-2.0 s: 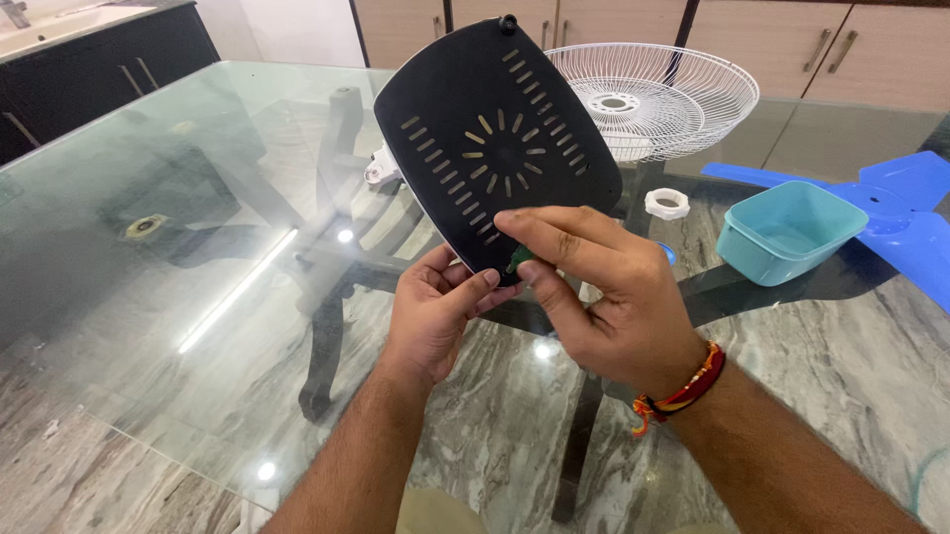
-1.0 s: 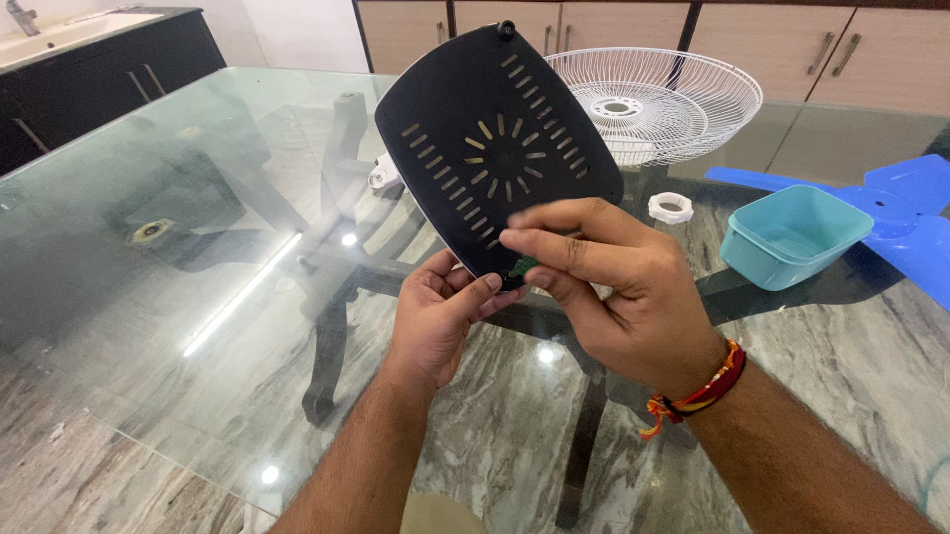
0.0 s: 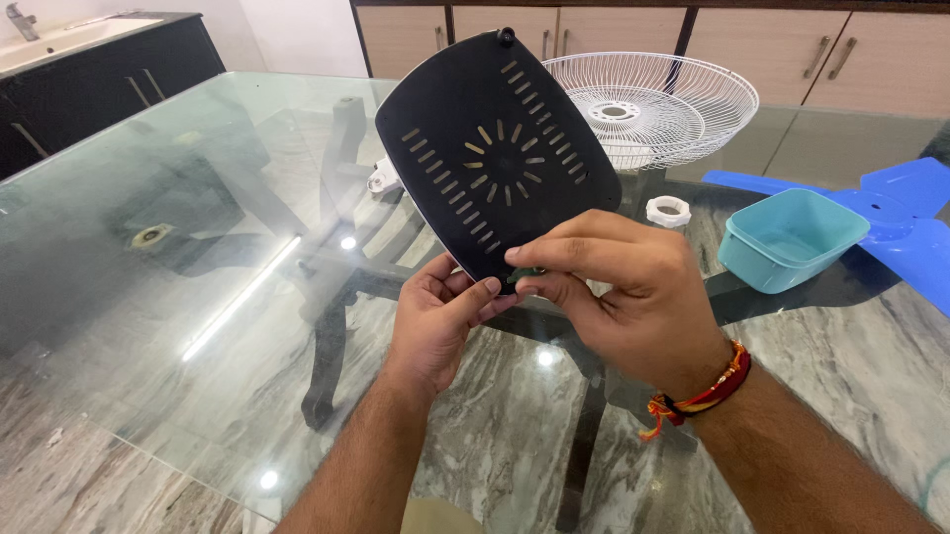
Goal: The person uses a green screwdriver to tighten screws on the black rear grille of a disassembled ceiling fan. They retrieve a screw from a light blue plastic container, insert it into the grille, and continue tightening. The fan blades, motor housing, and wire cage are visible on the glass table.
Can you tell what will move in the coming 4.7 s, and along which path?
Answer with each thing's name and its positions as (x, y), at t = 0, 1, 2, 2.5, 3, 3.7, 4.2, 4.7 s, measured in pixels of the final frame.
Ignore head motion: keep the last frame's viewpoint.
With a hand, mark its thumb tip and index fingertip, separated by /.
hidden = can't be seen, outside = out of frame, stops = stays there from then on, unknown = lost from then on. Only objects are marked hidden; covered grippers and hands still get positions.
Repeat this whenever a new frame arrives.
green screwdriver: (525, 271) (542, 270) (552, 307) (546, 314) stops
left hand: (495, 280)/(494, 248) (485, 276)/(487, 242) (479, 278)/(479, 258) stops
right hand: (531, 284)/(513, 258) (537, 287)/(531, 267) (540, 311)/(548, 306) (528, 315)/(545, 311) (531, 324)/(548, 313) (534, 310)/(551, 315) (538, 321)/(553, 319) (533, 320)/(553, 302)

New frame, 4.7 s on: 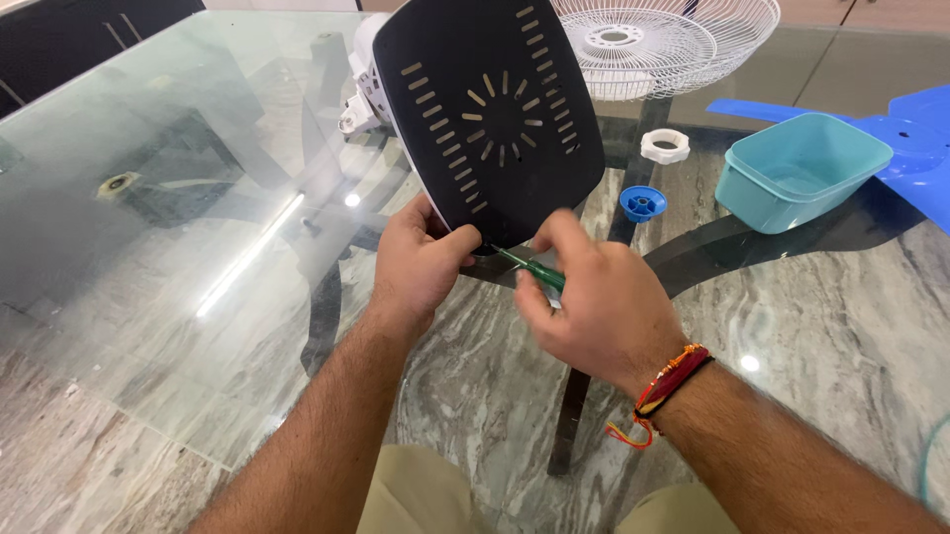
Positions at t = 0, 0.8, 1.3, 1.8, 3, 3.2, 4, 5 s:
right hand: (522, 275)/(544, 257) (538, 283)/(544, 272) (535, 280)/(538, 271) (537, 287)/(532, 272) (536, 274)/(536, 256) (537, 268)/(534, 256) (541, 250)/(557, 268) (541, 277)/(549, 258)

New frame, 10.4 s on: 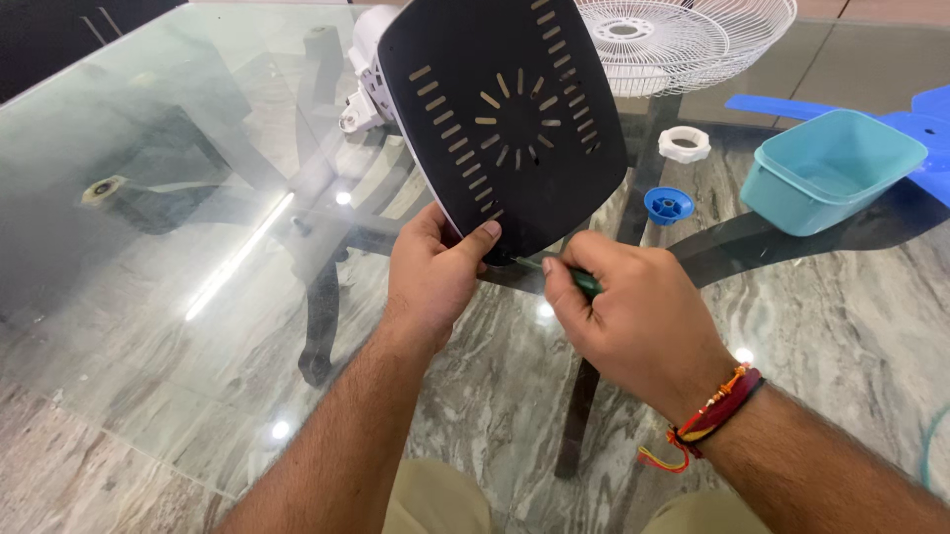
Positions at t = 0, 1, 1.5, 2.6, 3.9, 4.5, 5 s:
right hand: (551, 271)/(574, 293) (552, 291)/(569, 282) (557, 288)/(576, 273) (549, 287)/(557, 275) (543, 284)/(565, 284) (539, 295)/(560, 281) (539, 273)/(561, 266)

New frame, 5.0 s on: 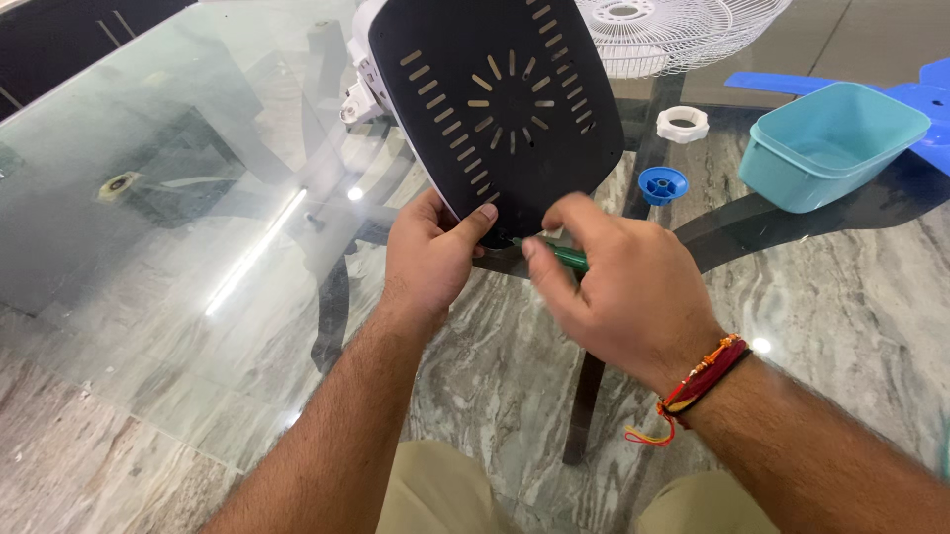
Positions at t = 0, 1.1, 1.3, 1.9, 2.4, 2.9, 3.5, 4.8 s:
green screwdriver: (561, 254) (571, 255) (563, 258) (563, 248) (567, 240) (562, 243) hidden (541, 244)
right hand: (535, 248)/(557, 241) (540, 241)/(566, 257) (552, 272)/(566, 261) (557, 239)/(587, 278) (558, 255)/(560, 236) (553, 260)/(552, 239) (553, 276)/(553, 271) (552, 261)/(556, 241)

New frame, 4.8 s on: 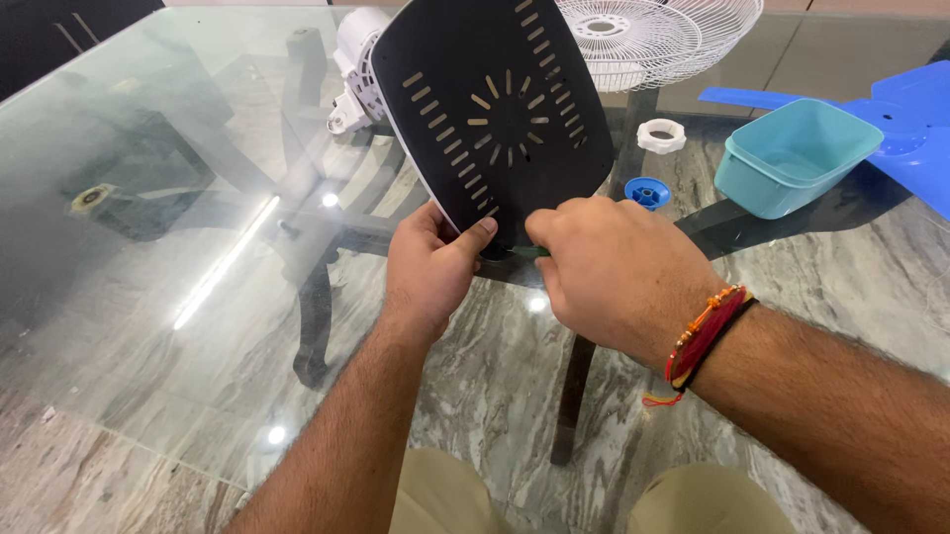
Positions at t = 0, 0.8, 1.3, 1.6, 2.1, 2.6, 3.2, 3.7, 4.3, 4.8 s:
green screwdriver: (531, 249) (539, 252) (544, 254) (548, 254) (555, 255) (600, 257) (562, 264) (553, 256) (548, 250) (544, 252)
right hand: (543, 265)/(546, 245) (539, 248)/(565, 273) (544, 266)/(557, 270) (534, 238)/(557, 232) (544, 265)/(562, 273) (588, 262)/(590, 252) (574, 285)/(576, 256) (558, 274)/(560, 251) (557, 265)/(552, 226) (575, 269)/(556, 239)

